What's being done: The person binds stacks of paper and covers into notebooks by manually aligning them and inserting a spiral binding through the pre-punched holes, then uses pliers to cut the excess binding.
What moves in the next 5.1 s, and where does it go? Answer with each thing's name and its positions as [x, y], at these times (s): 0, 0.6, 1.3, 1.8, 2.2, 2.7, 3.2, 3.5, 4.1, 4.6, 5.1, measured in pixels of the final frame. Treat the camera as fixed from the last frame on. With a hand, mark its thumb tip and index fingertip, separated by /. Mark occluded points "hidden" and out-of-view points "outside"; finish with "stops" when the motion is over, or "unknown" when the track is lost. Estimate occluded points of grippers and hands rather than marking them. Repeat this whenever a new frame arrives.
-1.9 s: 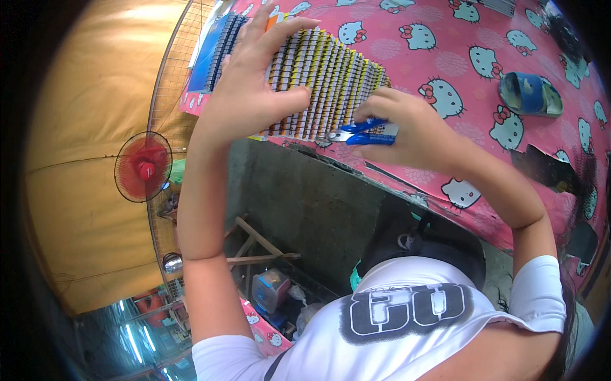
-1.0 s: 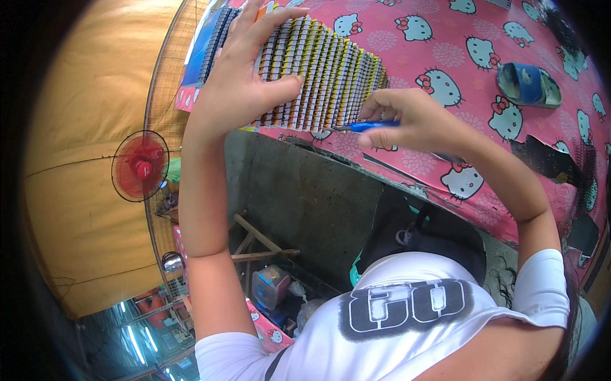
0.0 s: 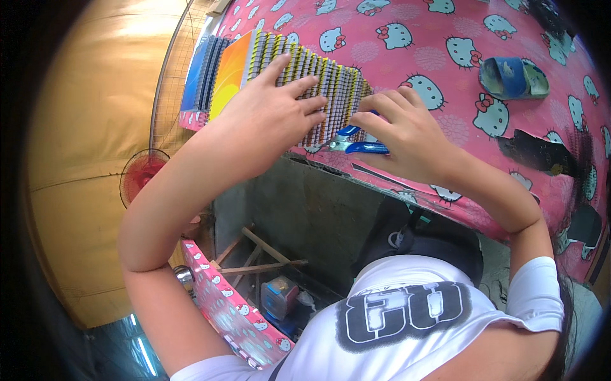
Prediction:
blue-handled cutting pliers: [353, 141] [341, 139] [346, 140] [352, 139] [367, 135] [354, 137] [364, 146] [371, 135] stops
right hand: [362, 154]/[359, 122] [350, 154]/[349, 121] [350, 153]/[362, 141] [356, 154]/[356, 123] [370, 152]/[366, 123] [361, 148]/[368, 137] [365, 153]/[366, 139] [368, 146]/[367, 119] [373, 151]/[369, 119] [374, 146]/[376, 124] [374, 150]/[373, 132]

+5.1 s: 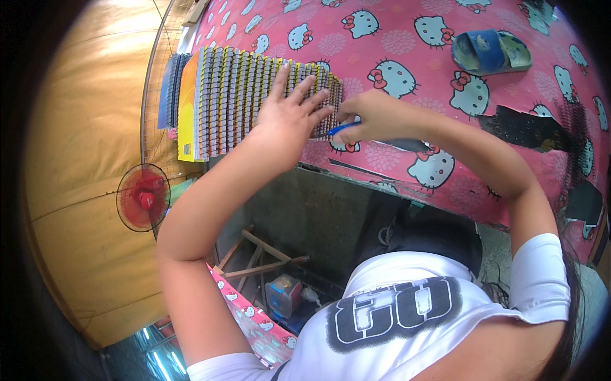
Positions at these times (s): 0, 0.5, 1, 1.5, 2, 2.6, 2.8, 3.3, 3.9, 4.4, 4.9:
blue-handled cutting pliers: [342, 128] [347, 126] [340, 126] [345, 125] [334, 127] [352, 132] [363, 132] [386, 139] stops
left hand: [299, 134]/[329, 103] [288, 132]/[320, 104] [296, 137]/[320, 108] [293, 131]/[322, 109] [293, 128]/[316, 114] [296, 132]/[325, 112] [310, 139]/[334, 113] [318, 161]/[324, 147] [317, 153]/[323, 140] [314, 150]/[270, 149] [309, 133]/[243, 122]
right hand: [346, 143]/[346, 125] [355, 137]/[345, 110] [351, 129]/[337, 115] [357, 135]/[345, 115] [345, 125]/[329, 112] [358, 146]/[351, 122] [372, 145]/[364, 122] [339, 125]/[319, 124] [337, 124]/[319, 119] [332, 128]/[319, 123] [328, 130]/[325, 126]

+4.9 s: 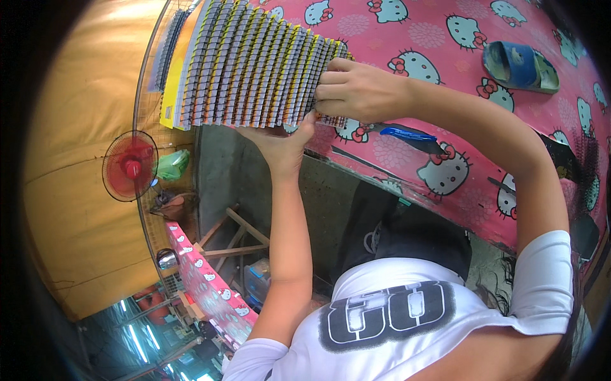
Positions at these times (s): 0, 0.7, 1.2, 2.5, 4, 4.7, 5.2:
blue-handled cutting pliers: [401, 132] [401, 132] [401, 132] [401, 132] [360, 121] [361, 112] [361, 114]
left hand: [314, 115]/[241, 94] [312, 117]/[251, 91] [309, 118]/[246, 90] [310, 139]/[322, 125] [299, 108]/[333, 92] [301, 110]/[338, 98] [295, 109]/[331, 98]
right hand: [336, 114]/[333, 110] [332, 113]/[326, 107] [335, 116]/[328, 110] [338, 115]/[326, 111] [362, 134]/[361, 105] [362, 126]/[364, 101] [353, 128]/[361, 111]

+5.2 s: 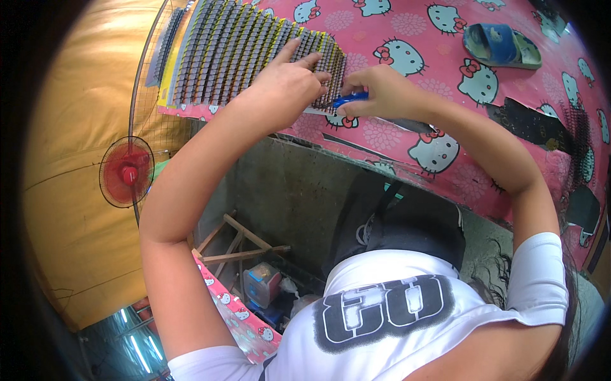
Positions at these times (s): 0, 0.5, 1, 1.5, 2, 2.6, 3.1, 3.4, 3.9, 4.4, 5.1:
blue-handled cutting pliers: [349, 99] [348, 101] [354, 101] [354, 100] [343, 103] [350, 104] [360, 110] [360, 103] [362, 113] [356, 107] [360, 106]
left hand: [286, 99]/[321, 88] [290, 99]/[325, 88] [299, 94]/[328, 87] [300, 94]/[324, 91] [299, 93]/[324, 90] [304, 94]/[330, 90] [307, 96]/[334, 90] [309, 98]/[333, 92] [316, 101]/[335, 93] [314, 99]/[332, 96] [320, 103]/[335, 97]
right hand: [343, 113]/[350, 99] [352, 113]/[346, 85] [356, 112]/[355, 89] [359, 114]/[354, 87] [346, 109]/[359, 98] [355, 115]/[349, 89] [345, 104]/[364, 107] [363, 115]/[359, 88] [354, 116]/[365, 106] [362, 116]/[361, 95] [367, 117]/[362, 92]

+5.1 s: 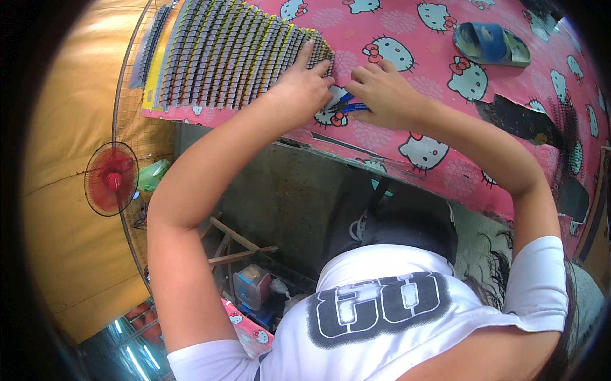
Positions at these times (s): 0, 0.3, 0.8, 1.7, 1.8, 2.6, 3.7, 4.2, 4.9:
blue-handled cutting pliers: [348, 104] [340, 108] [411, 62] [427, 54] stops
stack of yellow-orange spiral notebooks: [234, 57] [234, 57] [234, 57] [227, 57] [232, 54] [265, 54] [277, 27] [297, 11] [284, 13]
left hand: [308, 101]/[323, 95] [308, 102]/[320, 97] [312, 176]/[314, 153] [226, 94]/[240, 71] [238, 92]/[248, 72] [294, 86]/[310, 76] [261, 84]/[270, 90] [304, 103]/[329, 89] [246, 83]/[276, 68]
right hand: [356, 114]/[351, 89] [346, 112]/[357, 100] [413, 82]/[424, 60] [315, 33]/[329, 33] [313, 37]/[334, 33] [341, 25]/[322, 50] [354, 22]/[343, 41] [326, 6]/[324, 17] outside/[353, 13]

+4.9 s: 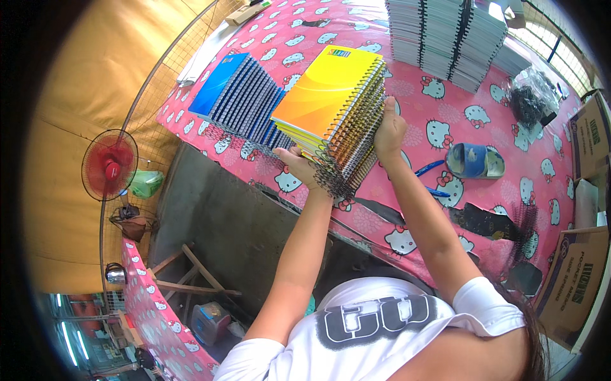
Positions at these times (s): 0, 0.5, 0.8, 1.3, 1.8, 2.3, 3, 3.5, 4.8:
blue-handled cutting pliers: [429, 178] [429, 178] [429, 178] [416, 181] [417, 149] [378, 146] [378, 135] [376, 138] [384, 158]
stack of yellow-orange spiral notebooks: [334, 112] [336, 111] [325, 121] [335, 124] stops
left hand: [277, 149]/[306, 147] [241, 102]/[283, 78] [242, 84]/[307, 61] [280, 152]/[269, 142] [332, 151]/[315, 137] [333, 148]/[322, 140] [323, 144]/[311, 141] [332, 144]/[317, 146] [331, 153]/[314, 140]
right hand: [390, 96]/[378, 121] [408, 110]/[411, 51] [329, 127]/[354, 46] [418, 200]/[422, 171] [415, 168]/[422, 155] [369, 155]/[377, 112] [370, 157]/[411, 140] [363, 159]/[407, 137] [368, 173]/[406, 151]

